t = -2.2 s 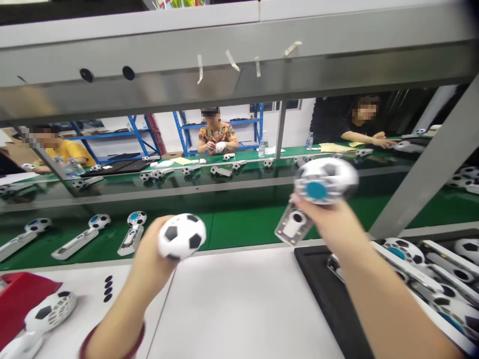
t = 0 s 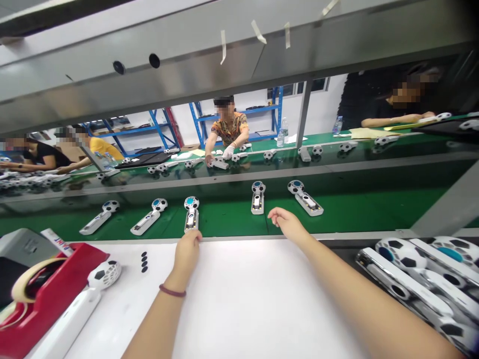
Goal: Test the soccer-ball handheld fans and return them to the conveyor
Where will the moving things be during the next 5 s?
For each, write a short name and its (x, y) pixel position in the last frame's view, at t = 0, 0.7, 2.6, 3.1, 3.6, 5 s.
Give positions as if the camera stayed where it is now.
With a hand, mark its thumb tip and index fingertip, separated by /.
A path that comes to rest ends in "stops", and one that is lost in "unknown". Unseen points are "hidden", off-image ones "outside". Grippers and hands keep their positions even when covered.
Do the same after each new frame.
soccer-ball handheld fan: (192, 214) (192, 214) (220, 212) (228, 205) (236, 202) (252, 265)
soccer-ball handheld fan: (149, 216) (149, 216) (234, 211) (255, 204) (260, 192) (299, 245)
left hand: (193, 241)/(202, 239) (196, 237)/(203, 235) (223, 212)/(220, 215) (251, 214)/(240, 218) (254, 215)/(248, 217) (234, 224)/(254, 241)
right hand: (278, 221)/(269, 218) (278, 220)/(269, 217) (265, 225)/(260, 221) (259, 220)/(256, 212) (247, 203)/(257, 187) (304, 216)/(283, 233)

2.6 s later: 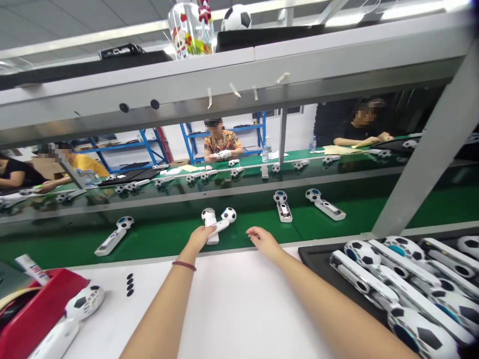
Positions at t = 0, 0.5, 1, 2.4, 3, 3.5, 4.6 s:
soccer-ball handheld fan: (210, 225) (221, 217) (228, 211) (238, 259) (239, 242) (239, 238) (240, 236)
soccer-ball handheld fan: (222, 223) (241, 217) (242, 206) (270, 247) (260, 240) (259, 235) (259, 235)
left hand: (213, 226)/(210, 229) (239, 226)/(229, 231) (241, 226)/(236, 229) (223, 236)/(242, 251) (234, 245)/(243, 251) (247, 258)/(244, 245) (248, 257)/(244, 242)
right hand: (252, 235)/(247, 232) (246, 231)/(244, 224) (235, 216)/(243, 200) (283, 225)/(267, 242) (255, 245)/(258, 239) (261, 252)/(260, 236) (261, 249)/(260, 235)

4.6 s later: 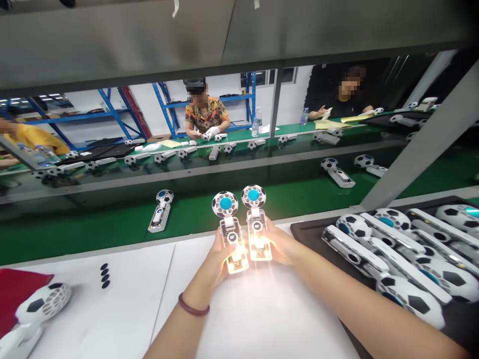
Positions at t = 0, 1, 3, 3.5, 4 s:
soccer-ball handheld fan: (231, 232) (233, 232) hidden hidden (181, 199)
soccer-ball handheld fan: (257, 223) (256, 223) hidden (361, 165) hidden

